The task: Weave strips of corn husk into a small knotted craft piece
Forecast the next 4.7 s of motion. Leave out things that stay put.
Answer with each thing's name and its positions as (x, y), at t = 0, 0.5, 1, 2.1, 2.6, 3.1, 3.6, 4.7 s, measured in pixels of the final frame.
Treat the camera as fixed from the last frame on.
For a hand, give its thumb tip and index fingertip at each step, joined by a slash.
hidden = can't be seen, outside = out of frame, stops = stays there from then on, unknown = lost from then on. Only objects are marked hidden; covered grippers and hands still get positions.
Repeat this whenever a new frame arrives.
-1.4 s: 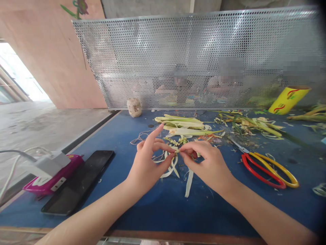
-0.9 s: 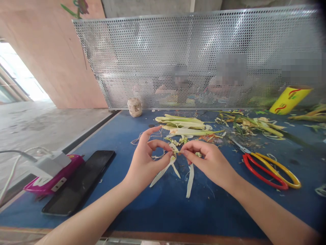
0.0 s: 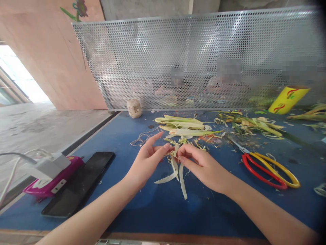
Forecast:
knotted corn husk strip piece: (175, 157) (173, 157) (172, 157) (161, 159) (156, 155) (161, 148) (158, 145) (157, 147)
left hand: (171, 144)/(165, 133) (171, 151)/(165, 130) (167, 145)/(163, 131) (161, 139)/(166, 134) (159, 141)/(166, 143) (157, 138)/(161, 142) (156, 138)/(161, 141) (138, 135)/(151, 132)
right hand: (180, 158)/(181, 163) (174, 160)/(170, 163) (180, 159)/(181, 170) (164, 158)/(167, 165) (153, 152)/(158, 156) (168, 142)/(173, 148) (157, 144)/(160, 152) (160, 135)/(159, 139)

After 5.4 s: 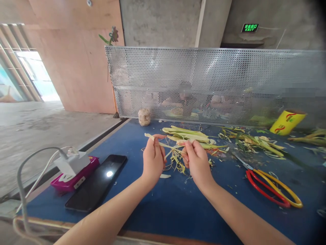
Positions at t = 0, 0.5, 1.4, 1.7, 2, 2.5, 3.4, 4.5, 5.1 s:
knotted corn husk strip piece: (175, 149) (175, 147) (174, 151) (175, 152) (176, 154) (181, 155) (180, 151) (182, 152) (179, 156)
left hand: (158, 138)/(165, 139) (154, 138)/(160, 143) (162, 144)/(167, 134) (168, 140)/(173, 133) (169, 144)/(167, 129) (182, 159)/(173, 133) (175, 151)/(167, 130) (179, 151)/(170, 133) (175, 151)/(169, 133)
right hand: (185, 140)/(183, 148) (187, 140)/(185, 149) (178, 149)/(176, 153) (176, 153)/(174, 156) (181, 148)/(175, 151) (184, 148)/(180, 148) (183, 152)/(183, 145) (185, 146)/(186, 149) (181, 157)/(188, 168)

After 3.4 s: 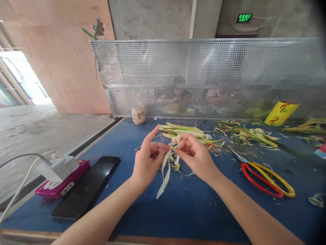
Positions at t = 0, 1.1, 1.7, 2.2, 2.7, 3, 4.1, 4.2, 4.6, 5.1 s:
knotted corn husk strip piece: (172, 150) (174, 150) (171, 155) (173, 153) (174, 156) (175, 157) (177, 151) (177, 151) (176, 155) (165, 158)
left hand: (167, 150)/(158, 128) (171, 150)/(161, 131) (167, 150)/(160, 131) (169, 149)/(162, 133) (174, 151)/(166, 136) (175, 151)/(171, 142) (172, 147)/(169, 140) (169, 146)/(165, 138) (172, 154)/(169, 135) (164, 157)/(167, 135)
right hand: (175, 150)/(175, 144) (177, 145)/(179, 147) (174, 156)/(181, 167) (176, 154)/(183, 166) (172, 152)/(174, 156) (172, 155)/(176, 165) (182, 145)/(183, 152) (182, 146)/(183, 152) (176, 150)/(180, 158) (158, 149)/(164, 160)

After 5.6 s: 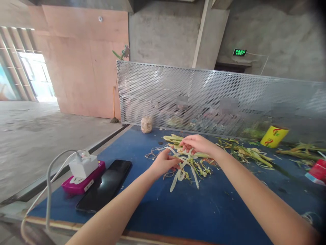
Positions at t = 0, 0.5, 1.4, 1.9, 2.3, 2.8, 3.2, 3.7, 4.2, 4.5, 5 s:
knotted corn husk strip piece: (182, 160) (180, 164) (189, 151) (189, 150) (189, 155) (188, 155) (187, 158) (186, 161) (189, 161) (194, 159) (191, 158)
left hand: (181, 160)/(177, 148) (180, 162)/(176, 146) (193, 145)/(184, 128) (187, 151)/(178, 133) (188, 160)/(188, 148) (186, 160)/(187, 147) (186, 160)/(190, 162) (188, 165)/(191, 161) (196, 169)/(198, 154) (195, 163)/(186, 146) (190, 161)/(186, 148)
right hand: (181, 141)/(180, 147) (183, 166)/(182, 165) (187, 156)/(187, 156) (198, 149)/(197, 152) (197, 151)/(197, 152) (194, 154)/(191, 153) (188, 157)/(186, 159) (186, 161)/(183, 154) (191, 156)/(186, 156) (196, 148)/(192, 153) (194, 154)/(190, 151)

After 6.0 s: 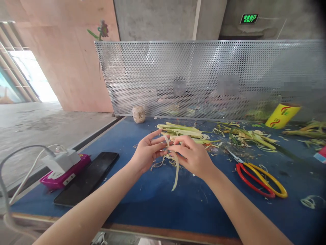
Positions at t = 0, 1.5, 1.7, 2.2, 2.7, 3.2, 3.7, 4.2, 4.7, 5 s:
knotted corn husk strip piece: (170, 149) (172, 150) (172, 150) (167, 155) (171, 155) (172, 152) stops
left hand: (168, 144)/(163, 130) (171, 150)/(163, 133) (172, 154)/(162, 133) (170, 168)/(161, 134) (168, 164)/(161, 131) (164, 156)/(169, 127) (173, 159)/(174, 130) (174, 156)/(167, 139) (177, 157)/(168, 138) (176, 156)/(163, 138)
right hand: (173, 153)/(170, 151) (180, 157)/(178, 148) (177, 166)/(172, 145) (172, 160)/(164, 162) (175, 148)/(176, 159) (174, 150)/(175, 164) (175, 151)/(173, 163) (179, 149)/(174, 154) stops

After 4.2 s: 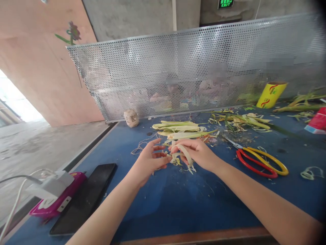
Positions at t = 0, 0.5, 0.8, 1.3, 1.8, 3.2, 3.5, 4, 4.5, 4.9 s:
knotted corn husk strip piece: (175, 154) (174, 154) (173, 153) (175, 154) (173, 149) (179, 155) (178, 153) (178, 160) (176, 156) (173, 157)
left hand: (174, 157)/(163, 140) (177, 158)/(164, 139) (175, 157)/(160, 140) (177, 158)/(170, 142) (168, 147)/(162, 140) (181, 163)/(174, 145) (177, 159)/(172, 145) (181, 163)/(176, 144) (183, 173)/(170, 145) (185, 176)/(157, 145)
right hand: (177, 149)/(173, 155) (177, 149)/(171, 155) (178, 149)/(171, 153) (178, 150)/(171, 157) (180, 146)/(178, 158) (179, 154)/(174, 140) (186, 147)/(180, 142) (181, 166)/(176, 162) (173, 150)/(174, 155) (164, 154)/(175, 157)

